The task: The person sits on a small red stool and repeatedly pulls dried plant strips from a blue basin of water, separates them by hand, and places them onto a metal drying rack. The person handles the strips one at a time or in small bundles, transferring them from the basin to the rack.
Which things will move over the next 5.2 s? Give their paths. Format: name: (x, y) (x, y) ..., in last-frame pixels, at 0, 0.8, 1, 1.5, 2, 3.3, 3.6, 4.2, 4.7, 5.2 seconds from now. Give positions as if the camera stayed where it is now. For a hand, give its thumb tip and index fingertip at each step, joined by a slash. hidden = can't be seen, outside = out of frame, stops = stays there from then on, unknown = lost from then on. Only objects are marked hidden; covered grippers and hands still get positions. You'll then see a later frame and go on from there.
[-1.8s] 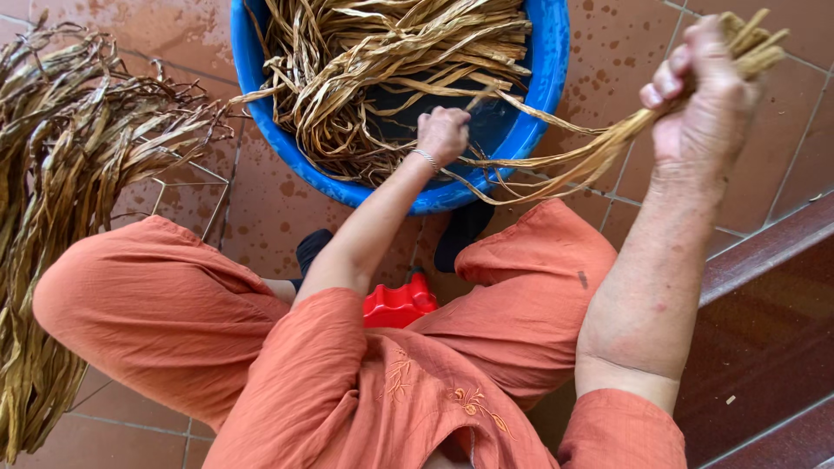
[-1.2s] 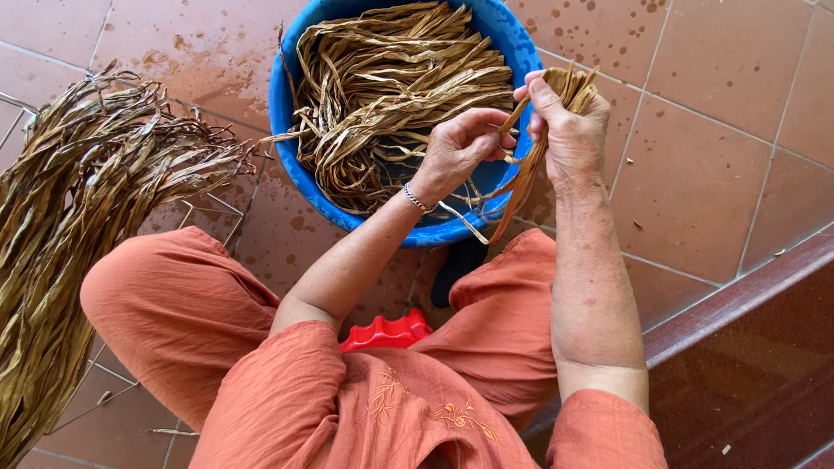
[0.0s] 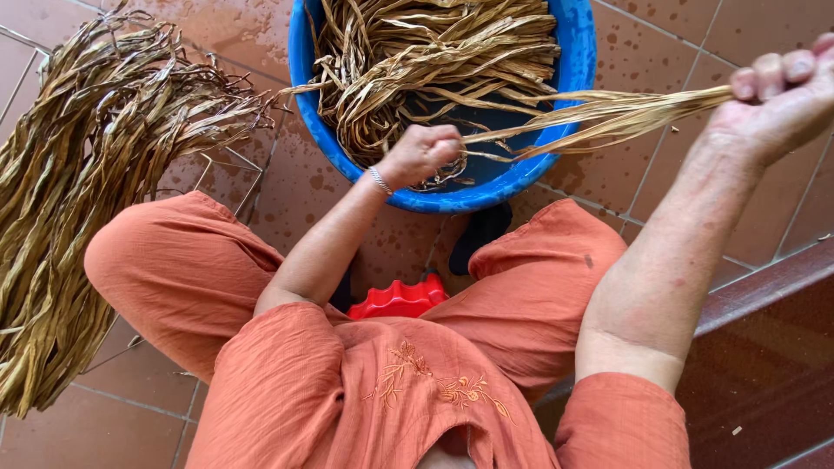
thick bundle of dried plant strips: (639, 111) (653, 116) (652, 117) (622, 127) (608, 104) (677, 126) (642, 132) (589, 82) (582, 121) (576, 106)
left hand: (453, 143)/(454, 153) (474, 114)/(481, 104) (484, 121)/(492, 99) (512, 101)/(518, 97) (600, 50)/(605, 49) (452, 164)/(450, 163) (409, 153)/(407, 153) (458, 104)/(458, 84) (445, 87)/(448, 91) (496, 98)/(513, 97)
right hand: outside/(833, 42) (788, 44)/(753, 51) (784, 27)/(746, 40) (681, 14)/(659, 24) (641, 16)/(624, 15) outside unknown

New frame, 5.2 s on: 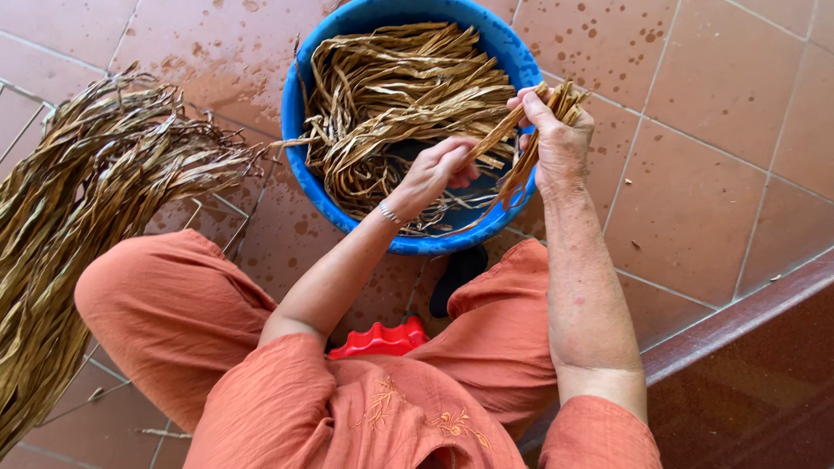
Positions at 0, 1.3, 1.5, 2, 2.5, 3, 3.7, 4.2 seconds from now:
thick bundle of dried plant strips: (528, 154) (574, 154) (575, 160) (558, 154) (551, 163) (541, 152) (537, 130) (572, 150)
left hand: (463, 148)/(478, 147) (438, 204)/(435, 211) (401, 198)/(400, 208) (418, 161)/(419, 164) (449, 154)/(445, 156) (472, 161)/(480, 162) (529, 117)/(533, 109) (467, 191)/(473, 194)
right hand: (530, 94)/(525, 93) (727, 109)/(712, 101) (746, 121)/(725, 117) (613, 96)/(599, 101) (555, 105)/(558, 105) (555, 88)/(548, 80) (566, 77)/(551, 85) (705, 92)/(686, 92)

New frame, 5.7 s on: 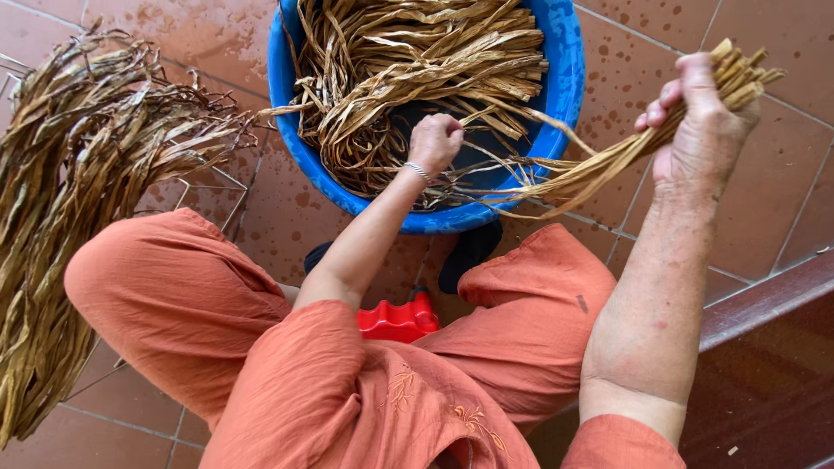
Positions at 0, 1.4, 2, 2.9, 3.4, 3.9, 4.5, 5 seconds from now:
thick bundle of dried plant strips: (623, 154) (557, 103) (596, 118) (631, 122) (617, 107) (515, 60) (437, 141) (491, 70)
left hand: (470, 127)/(466, 121) (524, 113)/(530, 123) (479, 191)/(472, 197) (430, 192)/(427, 109) (479, 156)/(477, 143) (409, 88)/(408, 80) (400, 140)/(400, 137) (487, 112)/(466, 2)
right hand: (700, 54)/(686, 68) (633, 23)/(607, 33) (775, 36)/(758, 28) (831, 59)/(797, 54) outside/(811, 76) (614, 24)/(599, 39) (441, 112)/(448, 100) outside/(502, 2)

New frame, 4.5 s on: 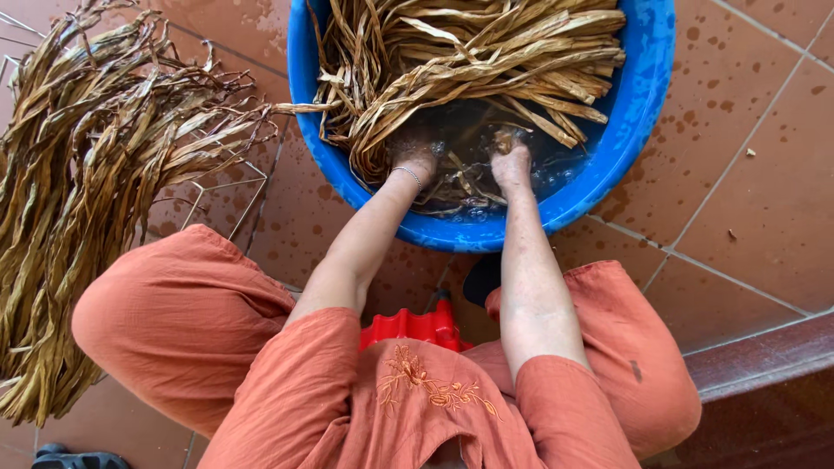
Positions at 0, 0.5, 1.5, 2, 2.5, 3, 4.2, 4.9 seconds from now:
thick bundle of dried plant strips: (476, 150) (565, 110) (400, 36) (369, 26) outside outside (11, 181) (11, 181)
left hand: (434, 152)/(435, 146) (547, 177)/(541, 45) unknown
right hand: (486, 132)/(495, 118) (600, 50)/(595, 61) (385, 148)/(399, 142) (402, 134)/(417, 139) (484, 75)/(485, 55) outside (445, 61)/(459, 44) (466, 85)/(479, 69)

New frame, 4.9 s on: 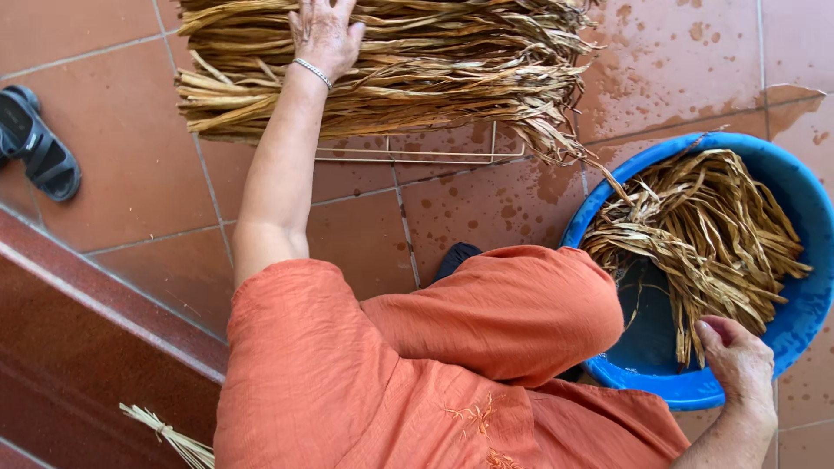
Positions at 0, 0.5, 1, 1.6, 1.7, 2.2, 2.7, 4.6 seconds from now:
loose tangled pile of plant strips: (691, 248) (691, 248) (691, 248) (651, 295) (651, 301) (648, 306) (708, 352) (708, 352)
right hand: (701, 325)/(709, 323) (707, 365)/(712, 362) (732, 429)/(737, 424) (734, 453)/(739, 446) (730, 452)/(734, 444) (729, 460)/(733, 453) (723, 447)/(720, 439) outside

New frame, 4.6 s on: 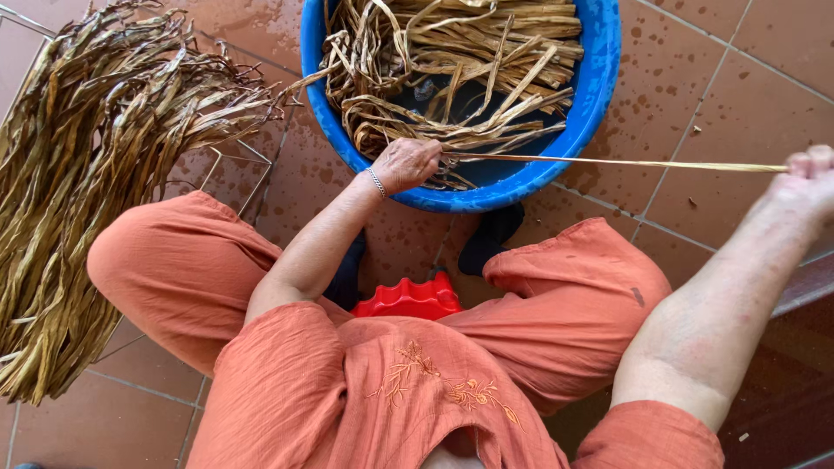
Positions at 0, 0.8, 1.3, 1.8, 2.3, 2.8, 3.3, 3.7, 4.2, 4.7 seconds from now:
thin bundle of dried plant strips: (625, 163) (579, 120) (582, 90) (620, 84) (632, 112) (627, 146) (617, 152) (641, 118) (604, 123) (595, 97)
left hand: (438, 153)/(433, 154) (518, 100)/(513, 77) (539, 122)/(543, 113) (598, 93)/(593, 93) (550, 144)/(547, 147) (453, 162)/(452, 159) (412, 132)/(421, 120) (437, 117)/(430, 109) (464, 100)/(461, 99) (570, 82)/(579, 80)
right hand: outside (612, 63)/(596, 69) (608, 45)/(593, 47) (676, 37)/(644, 50) (829, 38)/(801, 28) unknown

